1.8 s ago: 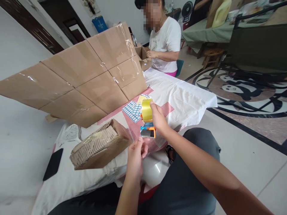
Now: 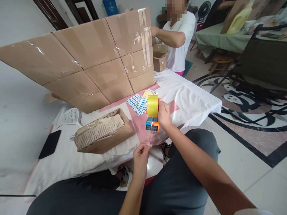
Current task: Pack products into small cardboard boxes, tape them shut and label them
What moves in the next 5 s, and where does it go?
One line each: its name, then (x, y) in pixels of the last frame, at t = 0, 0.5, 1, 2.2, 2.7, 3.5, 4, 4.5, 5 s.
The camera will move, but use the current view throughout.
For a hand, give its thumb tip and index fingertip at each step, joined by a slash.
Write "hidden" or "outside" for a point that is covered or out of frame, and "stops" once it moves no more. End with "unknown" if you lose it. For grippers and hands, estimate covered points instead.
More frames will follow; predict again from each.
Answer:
tape dispenser with yellow roll: (152, 113) (142, 133) hidden (149, 107) stops
small cardboard box with torn corrugated top: (104, 132) (104, 132) (104, 132) (104, 132) (104, 132) (108, 132) (110, 131) (102, 134) (104, 138)
strip of clear tape: (150, 138) (147, 155) (112, 146) (126, 146) (118, 142) (124, 122) (112, 119) (101, 121) (102, 118)
left hand: (149, 142)/(150, 151) (142, 152)/(142, 155) (103, 149)/(106, 151) (116, 152)/(118, 156) (88, 149)/(87, 163) (100, 125)/(102, 125) (93, 130)/(97, 128) (79, 134)/(86, 128) (71, 130)/(76, 136)
right hand: (160, 97)/(157, 108) (148, 108)/(146, 128) unknown

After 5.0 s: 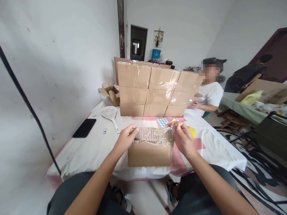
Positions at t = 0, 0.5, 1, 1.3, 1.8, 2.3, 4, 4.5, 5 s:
small cardboard box with torn corrugated top: (151, 146) (151, 155) (149, 158) (147, 159) (148, 155) (150, 136) stops
strip of clear tape: (152, 128) (147, 137) (142, 141) (141, 142) (142, 138) (142, 138) hidden hidden hidden
small blue-bordered label: hidden hidden hidden hidden hidden hidden (177, 117) (180, 119) (189, 129)
left hand: (138, 128)/(136, 134) (138, 139)/(139, 139) (134, 143)/(134, 142) (137, 145)/(137, 142) (145, 163)/(149, 158) (143, 152)/(150, 145) unknown
right hand: (178, 126)/(178, 130) (157, 138)/(159, 138) (147, 142)/(150, 140) (147, 147)/(148, 145) (149, 142)/(153, 130) (187, 123)/(189, 122) (179, 117)/(179, 118) (180, 120)/(181, 121) (183, 127)/(185, 131)

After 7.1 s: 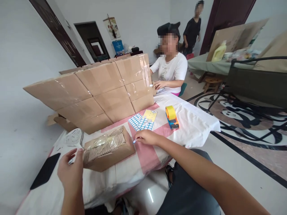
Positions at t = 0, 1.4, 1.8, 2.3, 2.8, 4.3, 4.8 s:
small cardboard box with torn corrugated top: (108, 149) (107, 149) (108, 147) (107, 150) (109, 149) (109, 151) (154, 87)
left hand: (83, 149)/(77, 149) (89, 151)/(88, 151) unknown
right hand: (137, 140)/(136, 141) (132, 142)/(130, 146) (131, 151)/(123, 143) (131, 155)/(126, 141) (131, 153)/(128, 136) (129, 144)/(127, 130) (176, 92)/(176, 83)

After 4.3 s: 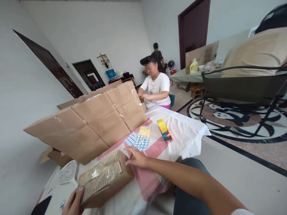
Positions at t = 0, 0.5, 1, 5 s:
small cardboard box with torn corrugated top: (105, 179) (139, 108) (163, 113) hidden
left hand: (85, 190)/(83, 187) (121, 107)/(123, 107) (156, 104)/(154, 103) outside
right hand: (125, 166)/(123, 152) (157, 109)/(156, 102) (172, 115)/(173, 113) (117, 182)/(117, 178)

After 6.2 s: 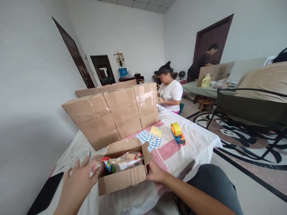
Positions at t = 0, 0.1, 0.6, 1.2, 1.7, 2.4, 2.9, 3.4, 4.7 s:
small cardboard box with notched flaps: (124, 167) (125, 167) (120, 170) (123, 168) (131, 165) (131, 164) (132, 165) (133, 162) (132, 158)
colorful snack bag: (123, 162) (123, 162) (120, 167) (127, 165) (133, 161) (132, 159) (132, 159) hidden hidden
left hand: (100, 166)/(97, 168) (107, 165)/(108, 154) (139, 173)/(141, 163) (111, 170)/(114, 171) (111, 187)/(108, 166) (109, 166)/(101, 155) (105, 179)/(112, 157) (114, 164)/(113, 165) (133, 169)/(134, 154)
right hand: (140, 180)/(138, 157) (140, 180)/(138, 158) (141, 183)/(137, 161) (141, 183)/(138, 159) (150, 167)/(149, 140) (150, 158)/(146, 158) (148, 154)/(150, 157) (146, 151)/(151, 151) (147, 151)/(142, 150)

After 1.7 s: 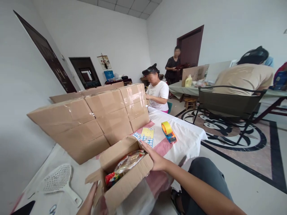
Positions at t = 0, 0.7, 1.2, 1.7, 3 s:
small cardboard box with notched flaps: (122, 173) (122, 171) (123, 173) (124, 169) (123, 165)
left hand: (100, 204)/(96, 179) (96, 180)/(85, 168) (91, 197)/(99, 168) (102, 176)/(101, 177) (125, 176)/(126, 159)
right hand: (143, 171)/(140, 142) (142, 162)/(138, 162) (140, 157)/(143, 160) (138, 155)/(143, 153) (139, 154)/(134, 154)

